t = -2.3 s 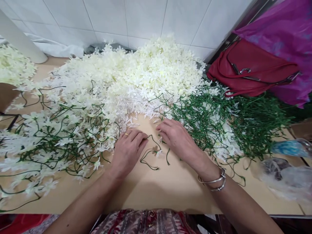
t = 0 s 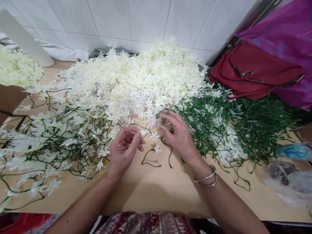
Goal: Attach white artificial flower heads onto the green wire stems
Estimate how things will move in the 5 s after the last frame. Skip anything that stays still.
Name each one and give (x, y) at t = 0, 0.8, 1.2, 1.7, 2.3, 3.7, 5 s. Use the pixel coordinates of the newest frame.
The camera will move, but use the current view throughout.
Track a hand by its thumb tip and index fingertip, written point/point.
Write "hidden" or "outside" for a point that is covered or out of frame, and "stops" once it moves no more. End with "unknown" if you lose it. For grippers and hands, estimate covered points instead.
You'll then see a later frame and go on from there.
white artificial flower head: (143, 133) (144, 133) (144, 127) (155, 123) (160, 127) stops
left hand: (140, 133)/(139, 133) (144, 133)/(137, 127) (145, 128)/(141, 126) (154, 122)/(150, 121) (157, 129)/(159, 127) (158, 123)/(153, 123) (158, 126)/(158, 127)
right hand: (162, 125)/(159, 118) (162, 127)/(159, 129) (163, 124)/(160, 126) (161, 126)/(162, 122) (159, 129)/(165, 123) (159, 126)/(161, 127) (160, 127)/(163, 123)

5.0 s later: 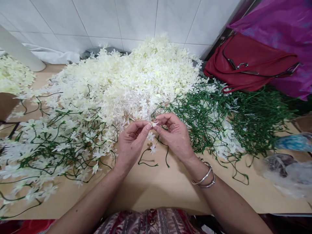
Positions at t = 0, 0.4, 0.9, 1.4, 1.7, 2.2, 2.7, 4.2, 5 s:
green wire stem with a white flower: (145, 155) (145, 155) (151, 150) (145, 156) (143, 158) (144, 158) (143, 159) (143, 158) (144, 162)
white artificial flower head: (153, 124) (155, 123) (163, 118) (151, 138) (150, 143) (154, 149) (151, 146) (148, 143) (147, 149)
left hand: (151, 126)/(151, 126) (148, 127)/(149, 123) (155, 165)/(157, 165) (144, 145)/(148, 148) (145, 146)/(148, 151) (148, 150)/(151, 154) (147, 149)/(152, 153) (143, 147)/(146, 153) (145, 150)/(143, 160)
right hand: (154, 126)/(157, 122) (157, 124)/(157, 124) (162, 119)/(165, 120) (151, 137)/(154, 137) (149, 143)/(152, 144) (152, 150)/(156, 151) (148, 148)/(153, 149) (149, 144)/(145, 139) (146, 151)/(151, 148)

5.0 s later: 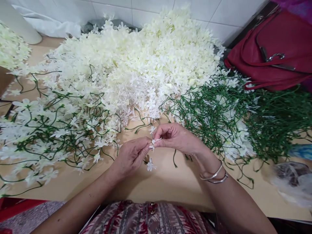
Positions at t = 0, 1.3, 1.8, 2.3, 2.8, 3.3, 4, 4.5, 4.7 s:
white artificial flower head: (153, 129) (153, 129) (156, 129) (157, 129) (157, 128) (157, 127) (158, 126) stops
left hand: (150, 145)/(148, 155) (157, 187)/(156, 185) (143, 138)/(145, 130) (158, 131)/(155, 132) (159, 128)/(154, 125) (155, 126)/(153, 123) (157, 127)/(155, 124) (159, 124)/(155, 122) (158, 126)/(157, 124)
right hand: (152, 146)/(157, 143) (155, 130)/(155, 134) (155, 130)/(156, 130) (162, 134)/(170, 133) (171, 130)/(171, 134) (157, 130)/(163, 131) (158, 128)/(160, 122) stops

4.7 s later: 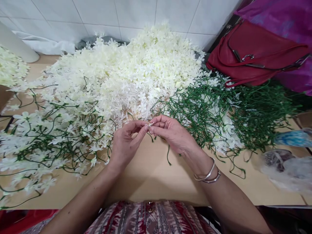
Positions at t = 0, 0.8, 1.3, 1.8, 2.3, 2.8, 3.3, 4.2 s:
white artificial flower head: (149, 125) (147, 125) (147, 125) (147, 126) (148, 123) (148, 126) (146, 126) (165, 112)
left hand: (148, 127)/(148, 125) (148, 124)/(145, 124) (148, 124)/(145, 125) (149, 125)/(147, 126) (147, 124)/(146, 123) (146, 128)/(146, 127) (146, 128)/(143, 126) (143, 130)/(150, 129)
right hand: (148, 129)/(151, 124) (149, 127)/(148, 127) (148, 128)/(152, 130) (147, 127)/(151, 129) (148, 124)/(149, 121) (151, 124)/(148, 127) (148, 125)/(148, 126) (166, 110)/(167, 111)

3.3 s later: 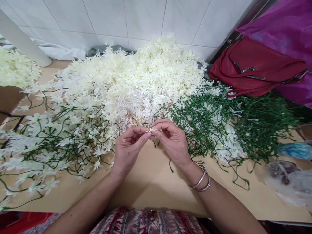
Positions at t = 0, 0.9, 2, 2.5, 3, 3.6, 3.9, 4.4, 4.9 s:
forked green wire stem: (154, 143) (154, 143) (157, 144) (154, 143) (153, 141) (150, 146) stops
white artificial flower head: (151, 131) (169, 119) (168, 118) (168, 119) (168, 119) (158, 132) (160, 131) (158, 133) (155, 134)
left hand: (151, 134)/(148, 131) (147, 136)/(154, 134) (154, 144)/(153, 145) (153, 130)/(155, 133) (155, 128)/(155, 130) (150, 134)/(151, 134) (148, 132)/(149, 134) (150, 133)/(150, 135) (150, 133)/(150, 137)
right hand: (152, 131)/(153, 132) (171, 117)/(171, 118) (169, 116)/(170, 118) (169, 116)/(171, 118) (168, 117)/(168, 118) (158, 132)/(157, 130) (159, 131)/(158, 130) (157, 133)/(157, 131) (154, 134)/(155, 133)

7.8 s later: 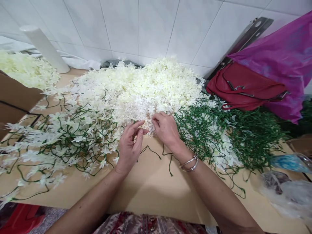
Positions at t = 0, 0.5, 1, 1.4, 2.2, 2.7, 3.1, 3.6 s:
white artificial flower head: (152, 124) (159, 136) (162, 140) (163, 142) stops
left hand: (142, 130)/(144, 121) (156, 136)/(157, 134) (163, 140)/(159, 138) (167, 142)/(162, 143) (165, 143)/(163, 144) (164, 143)/(161, 140) (165, 144)/(161, 142) (165, 144)/(162, 142)
right hand: (154, 120)/(151, 122) (161, 138)/(161, 136) (170, 143)/(171, 143) (169, 143)/(166, 144) (166, 144)/(165, 148) stops

